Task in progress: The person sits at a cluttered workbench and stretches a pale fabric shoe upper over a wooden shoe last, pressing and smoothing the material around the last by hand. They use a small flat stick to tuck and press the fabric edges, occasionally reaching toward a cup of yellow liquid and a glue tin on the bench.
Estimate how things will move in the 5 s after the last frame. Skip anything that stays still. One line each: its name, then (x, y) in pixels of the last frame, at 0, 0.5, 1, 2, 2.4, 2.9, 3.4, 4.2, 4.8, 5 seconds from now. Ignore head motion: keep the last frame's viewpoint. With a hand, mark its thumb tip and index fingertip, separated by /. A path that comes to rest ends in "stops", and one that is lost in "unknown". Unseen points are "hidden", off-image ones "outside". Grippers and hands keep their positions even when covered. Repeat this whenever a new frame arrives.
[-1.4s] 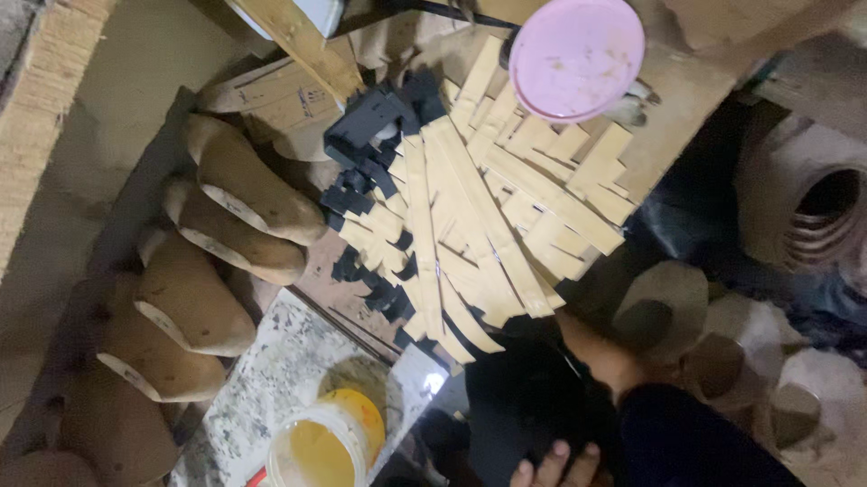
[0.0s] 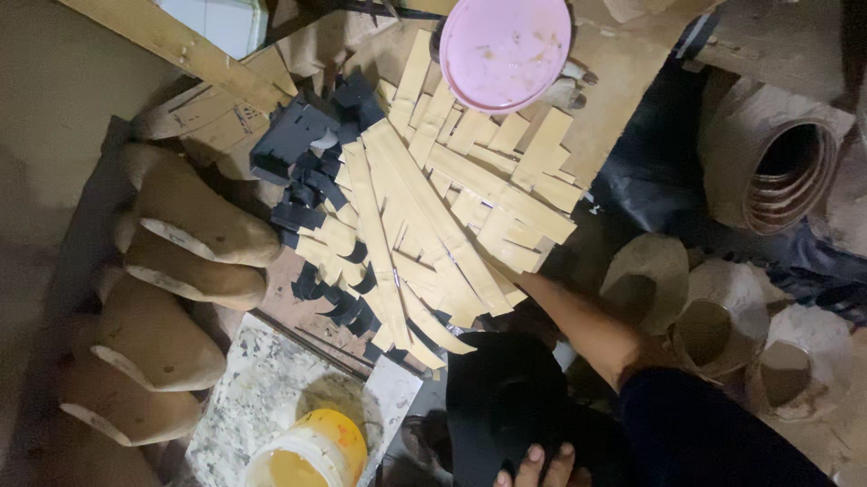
right hand: (469, 233)/(477, 217) (513, 209)/(524, 195) (519, 208)/(531, 192) (519, 217)/(521, 180) (448, 365)/(417, 315) outside outside outside outside outside

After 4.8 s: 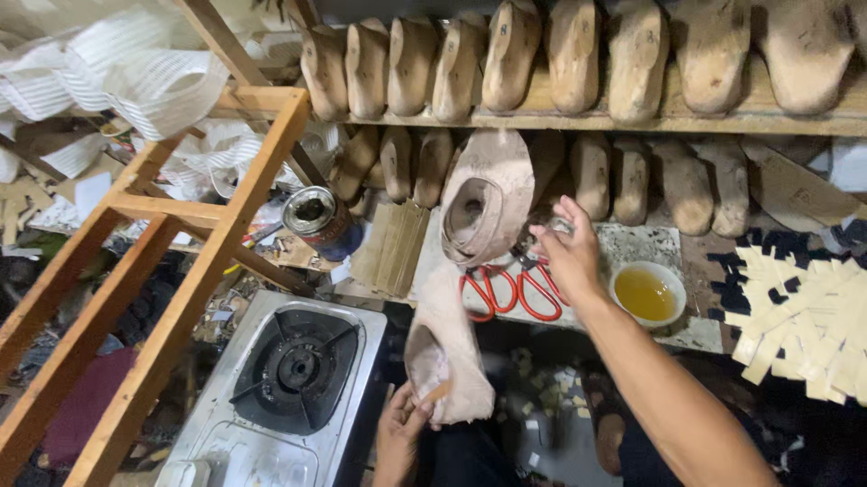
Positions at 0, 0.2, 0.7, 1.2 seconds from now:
pale fabric shoe upper: (447, 349) (446, 412) (468, 460) (531, 432)
left hand: (425, 401)/(418, 377) (439, 402)/(435, 383) (512, 406)/(516, 405) (536, 393)/(548, 383)
right hand: (541, 228)/(558, 199) (598, 281)/(601, 262) (624, 336)/(643, 296) (638, 379)/(642, 370)

